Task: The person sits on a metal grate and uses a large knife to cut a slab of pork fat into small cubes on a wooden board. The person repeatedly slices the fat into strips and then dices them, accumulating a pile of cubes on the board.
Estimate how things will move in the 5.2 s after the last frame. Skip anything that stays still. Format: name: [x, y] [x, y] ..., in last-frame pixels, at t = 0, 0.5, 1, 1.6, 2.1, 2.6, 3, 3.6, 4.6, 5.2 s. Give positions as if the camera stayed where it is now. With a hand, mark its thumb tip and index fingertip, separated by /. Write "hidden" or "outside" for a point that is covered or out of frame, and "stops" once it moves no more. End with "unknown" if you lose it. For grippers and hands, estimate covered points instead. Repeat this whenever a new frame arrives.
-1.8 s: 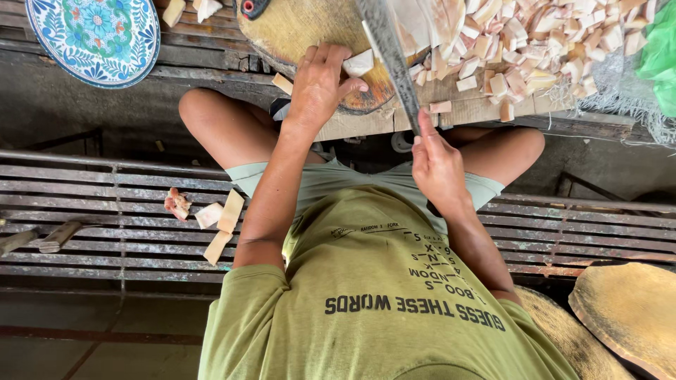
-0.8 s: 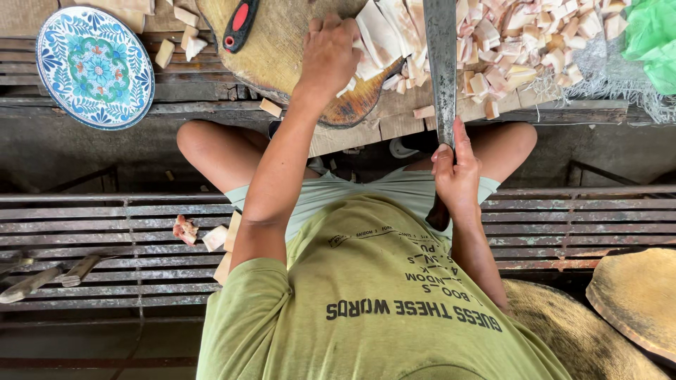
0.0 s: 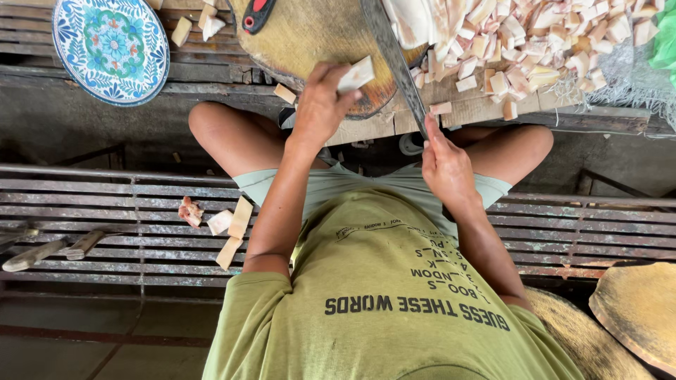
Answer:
large knife: [406, 82] [381, 80] [410, 76] [470, 91] [457, 93] [382, 92] [364, 80] [363, 79] [468, 86] [368, 120]
pork fat strip: hidden hidden hidden hidden [382, 4] [324, 76] [329, 71] [335, 72] hidden hidden
left hand: [355, 93]/[345, 67] [351, 99]/[341, 73] [355, 96]/[341, 75] [384, 6]/outside outside [308, 77]/[307, 63] [324, 96]/[314, 69] [334, 93]/[321, 69] [373, 17]/outside outside
right hand: [429, 144]/[430, 112] [423, 153]/[427, 123] [427, 158]/[438, 132] [462, 151]/[483, 117] [454, 163]/[470, 131] [411, 165]/[415, 133] [400, 152]/[401, 120] [403, 153]/[403, 125] [460, 147]/[480, 113] [415, 186]/[414, 155]

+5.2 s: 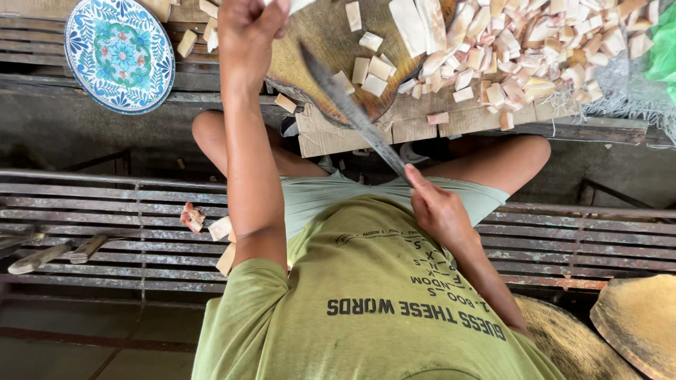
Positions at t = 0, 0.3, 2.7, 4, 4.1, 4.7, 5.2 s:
large knife: [368, 129] [400, 95] [390, 125] [434, 86] [374, 88] [382, 104] [487, 103]
pork fat strip: [296, 4] [350, 80] hidden hidden hidden hidden hidden
left hand: [286, 3]/[284, 12] [353, 94]/[343, 67] outside [348, 104]/[339, 78] [345, 106]/[337, 82] [342, 97]/[335, 82] outside
right hand: [415, 193]/[413, 163] [420, 156]/[422, 125] [421, 188]/[426, 158] [430, 160]/[443, 134] [414, 162]/[412, 129] [419, 164]/[418, 133] [472, 161]/[497, 128]

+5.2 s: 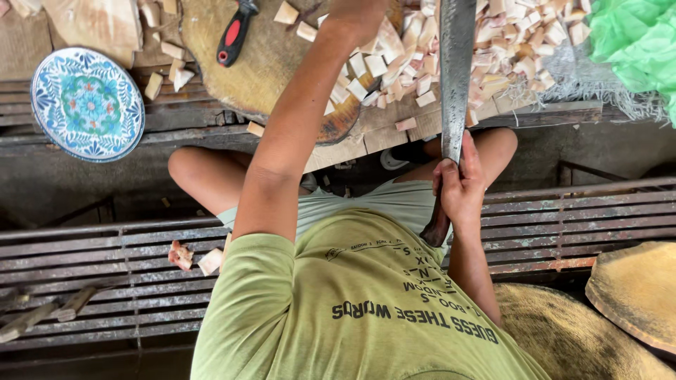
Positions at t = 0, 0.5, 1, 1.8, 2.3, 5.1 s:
large knife: [454, 106] [386, 118] [380, 91] [411, 94] [407, 103] [371, 36]
left hand: [371, 11]/[372, 7] [302, 4]/[294, 6] [322, 106]/[312, 87] [319, 115]/[311, 97] [318, 118]/[302, 102] outside
right hand: [448, 163]/[467, 129] [419, 188]/[424, 158] [409, 153]/[409, 122] [413, 165]/[418, 140] [410, 173]/[417, 148] [375, 104]/[387, 69]

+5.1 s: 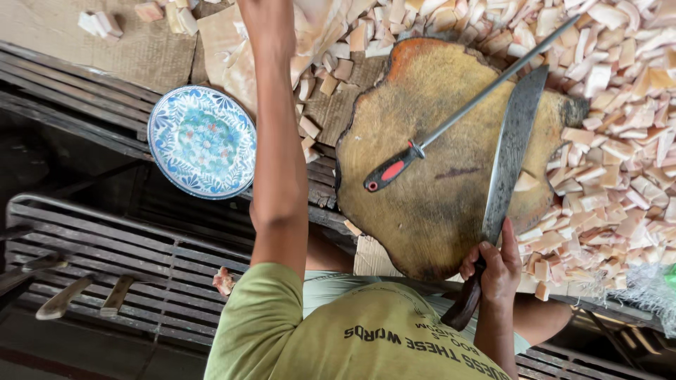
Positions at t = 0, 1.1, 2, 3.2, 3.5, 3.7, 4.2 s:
large knife: [503, 179] [499, 226] [501, 229] [539, 262] [579, 292] [506, 248] [496, 246]
pork fat slab with pink meat: hidden [453, 194] [494, 207] [391, 165] [391, 165] [391, 165] [412, 162]
thin curved pork fat trimming: hidden hidden hidden [497, 197] [494, 211] [478, 213] [504, 212]
left hand: [304, 1]/outside [429, 196]/[455, 151] [487, 175]/[480, 159] [460, 192]/[468, 182] [457, 204]/[461, 192] [440, 193]/[446, 179] [382, 153]/[380, 138]
right hand: [486, 247]/[506, 215] [485, 258]/[509, 230] [487, 260]/[511, 230] [518, 300]/[548, 278] [542, 333]/[580, 337] [509, 309]/[528, 287] [503, 318]/[517, 295]

